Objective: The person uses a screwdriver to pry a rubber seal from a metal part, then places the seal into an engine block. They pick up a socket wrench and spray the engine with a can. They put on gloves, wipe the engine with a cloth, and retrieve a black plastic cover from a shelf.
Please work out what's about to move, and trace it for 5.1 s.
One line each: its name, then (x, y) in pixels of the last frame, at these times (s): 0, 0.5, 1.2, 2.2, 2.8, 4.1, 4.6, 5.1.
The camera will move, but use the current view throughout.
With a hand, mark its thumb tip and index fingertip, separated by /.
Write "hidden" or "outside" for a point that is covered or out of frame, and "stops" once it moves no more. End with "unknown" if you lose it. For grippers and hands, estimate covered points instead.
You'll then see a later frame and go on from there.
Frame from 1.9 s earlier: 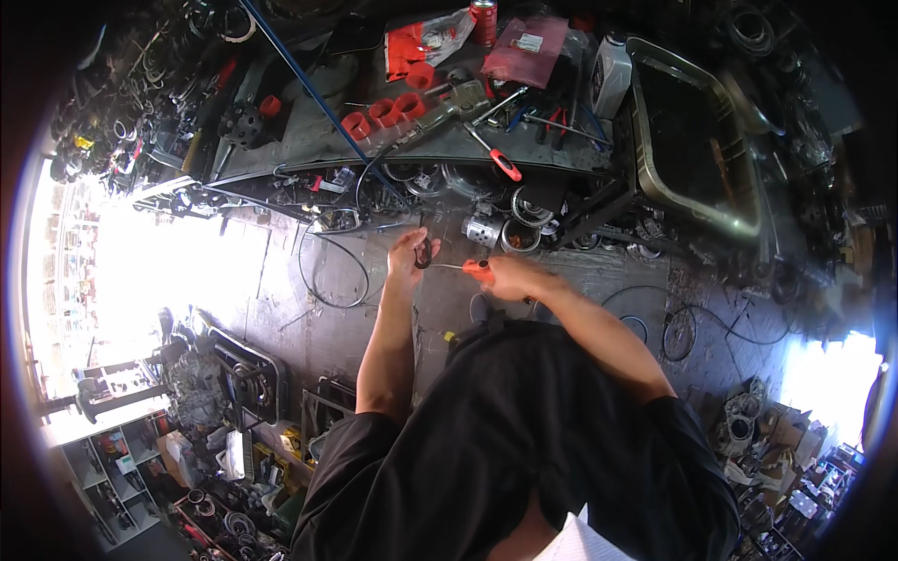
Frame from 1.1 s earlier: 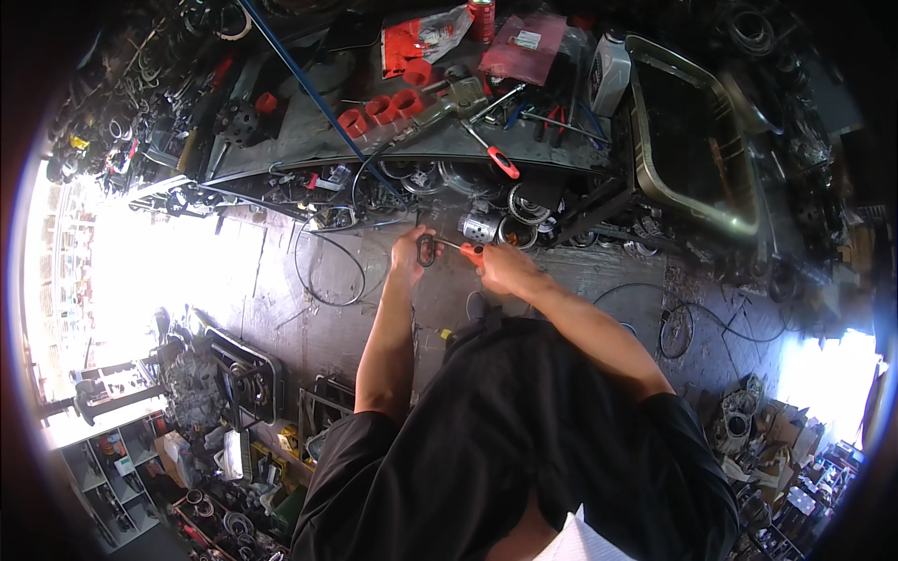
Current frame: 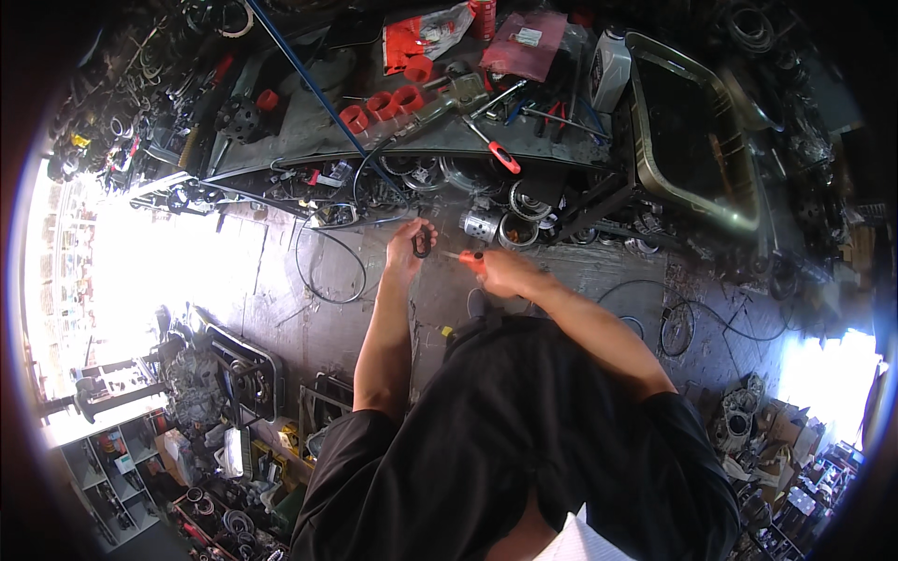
orange air blow gun with metal nozzle: (471, 261) (479, 257) (477, 245) (484, 244) (488, 245) (474, 257) (465, 259) (464, 255)
black oval rubber seal: (421, 241) (414, 233) (423, 238) (422, 232) (414, 228) (399, 226) (406, 224) (411, 225)
left hand: (417, 219)/(423, 222) (423, 229)/(423, 227) (429, 247)/(436, 237) (425, 235)/(428, 219) (423, 216)/(422, 217) (379, 207)/(407, 207) (384, 206)/(414, 205) (390, 208)/(417, 205)
right hand: (479, 282)/(487, 271) (484, 278)/(502, 277) (474, 271)/(492, 269) (484, 257)/(493, 251) (487, 269)/(503, 265) (477, 276)/(482, 259) stops

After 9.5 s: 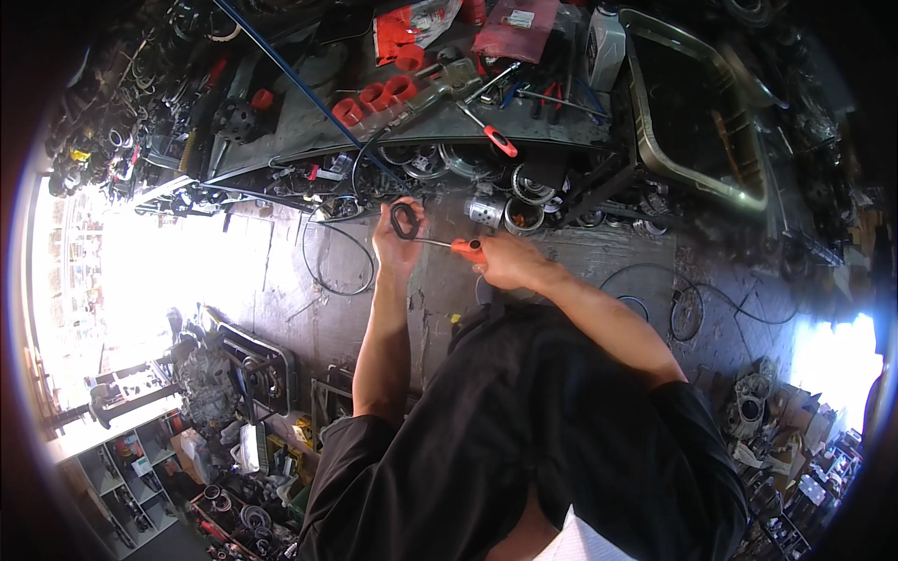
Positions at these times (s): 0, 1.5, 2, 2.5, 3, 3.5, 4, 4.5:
orange air blow gun with metal nozzle: (467, 250) (467, 229) (468, 247) (474, 228) (475, 236) (473, 246) (478, 232) (471, 228)
left hand: (379, 205)/(407, 200) (392, 205)/(405, 207) (388, 204)/(401, 208) (392, 202)/(402, 201) (395, 200)/(404, 201) (393, 202)/(405, 202) (396, 204)/(411, 203) (403, 204)/(416, 199)
right hand: (479, 263)/(487, 251) (478, 251)/(486, 231) (481, 264)/(488, 251) (483, 247)/(494, 232) (490, 255)/(496, 239) (486, 265)/(493, 244) (488, 252)/(498, 237) (482, 247)/(493, 233)

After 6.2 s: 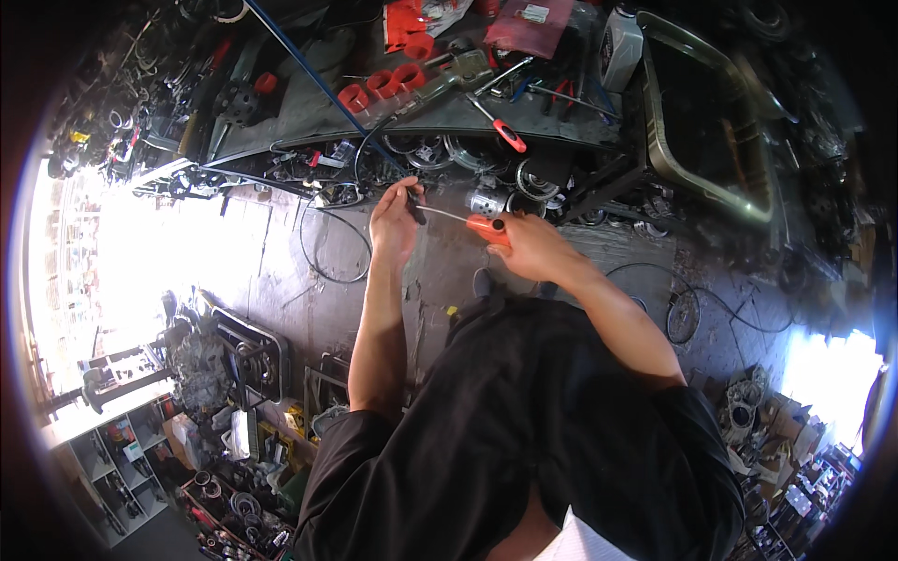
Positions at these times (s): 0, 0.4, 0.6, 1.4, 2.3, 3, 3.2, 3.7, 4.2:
orange air blow gun with metal nozzle: (487, 229) (498, 242) (508, 242) (524, 242) (523, 245) (513, 251) (507, 261) (510, 239) (507, 250)
black oval rubber seal: (415, 206) (401, 193) (405, 189) (407, 199) (405, 200) (394, 203) (387, 204) (385, 208) (375, 201)
left hand: (402, 190)/(413, 179) (385, 179)/(403, 168) (389, 175)/(408, 167) (393, 172)/(401, 166) (391, 173)/(402, 166) (376, 172)/(405, 164) (373, 176)/(399, 165) (374, 184)/(396, 171) (359, 169)/(380, 177)
right hand: (492, 248)/(502, 227) (503, 262)/(514, 237) (509, 263)/(525, 236) (522, 263)/(538, 239) (520, 266)/(536, 240) (512, 274)/(526, 242) (508, 284)/(520, 248) (508, 261)/(524, 235) (509, 272)/(521, 235)

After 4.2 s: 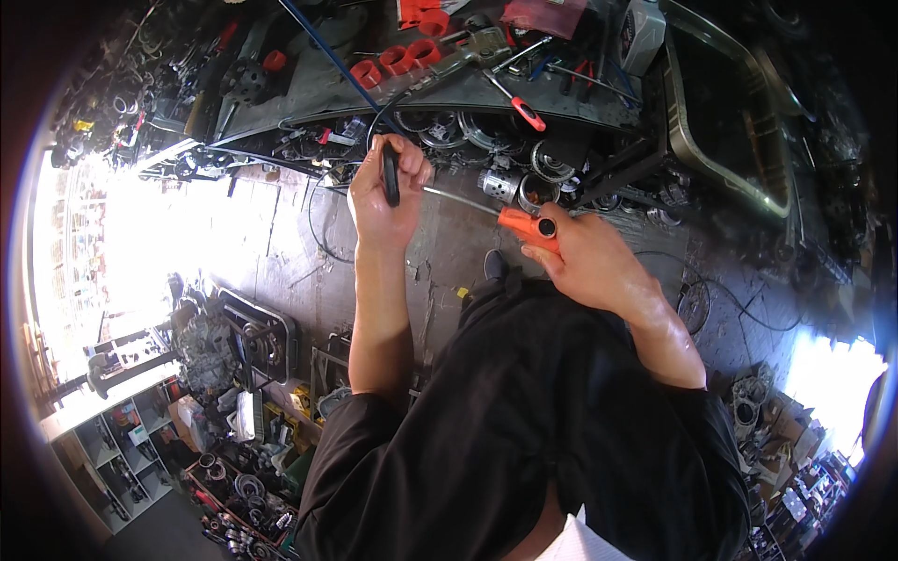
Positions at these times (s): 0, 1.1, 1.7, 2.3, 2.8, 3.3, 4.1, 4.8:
orange air blow gun with metal nozzle: (528, 229) (518, 219) (523, 215) (514, 206) (520, 215) (571, 143) (533, 149) (552, 141)
black oval rubber seal: (390, 174) (401, 170) (409, 172) (411, 175) (399, 170) (357, 173) (325, 155) (330, 155)
left hand: (373, 140)/(395, 149) (380, 140)/(392, 145) (387, 140)/(402, 147) (389, 140)/(406, 147) (365, 138)/(390, 141) (313, 143)/(366, 134) (296, 132)/(335, 133) (302, 130)/(339, 134)
right hand: (530, 251)/(543, 214) (522, 241)/(538, 214) (529, 237)/(541, 210) (521, 234)/(537, 212) (523, 237)/(538, 208) (541, 154)/(547, 143) (506, 159)/(512, 137) (522, 150)/(530, 132)

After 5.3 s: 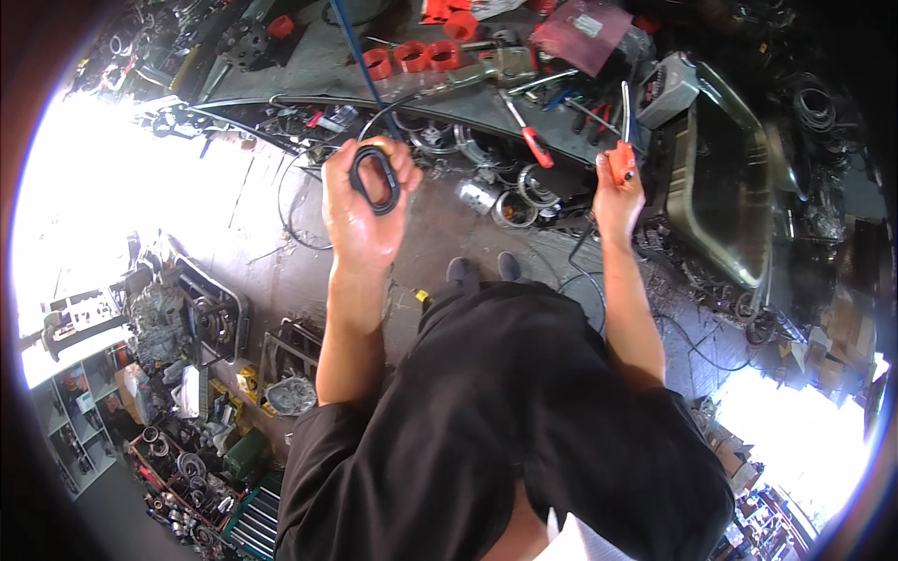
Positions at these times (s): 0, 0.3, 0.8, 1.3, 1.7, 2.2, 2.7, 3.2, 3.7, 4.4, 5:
orange air blow gun with metal nozzle: (622, 163) (609, 150) (581, 174) (575, 136) (575, 136) (575, 136) (575, 136) hidden hidden hidden hidden
black oval rubber seal: (375, 180) (397, 226) (384, 395) (427, 500) (507, 507) (540, 480) (518, 441) (507, 442) (517, 453) stops
left hand: (343, 144)/(386, 155) (360, 203)/(401, 196) (344, 399)/(371, 372) (402, 508)/(409, 493) (489, 519)/(487, 505) (523, 491)/(520, 476) (525, 435)/(524, 426) (535, 409)/(527, 416) (541, 418)/(537, 420) (534, 421)/(526, 423) (513, 405)/(506, 409)
right hand: (601, 157)/(614, 147) (596, 150)/(607, 144) (545, 223)/(545, 215) (406, 495)/(404, 492) (435, 434)/(428, 437) (551, 477)/(530, 481) (527, 442)/(511, 441) (514, 445)/(502, 441) (524, 456)/(512, 452) stops

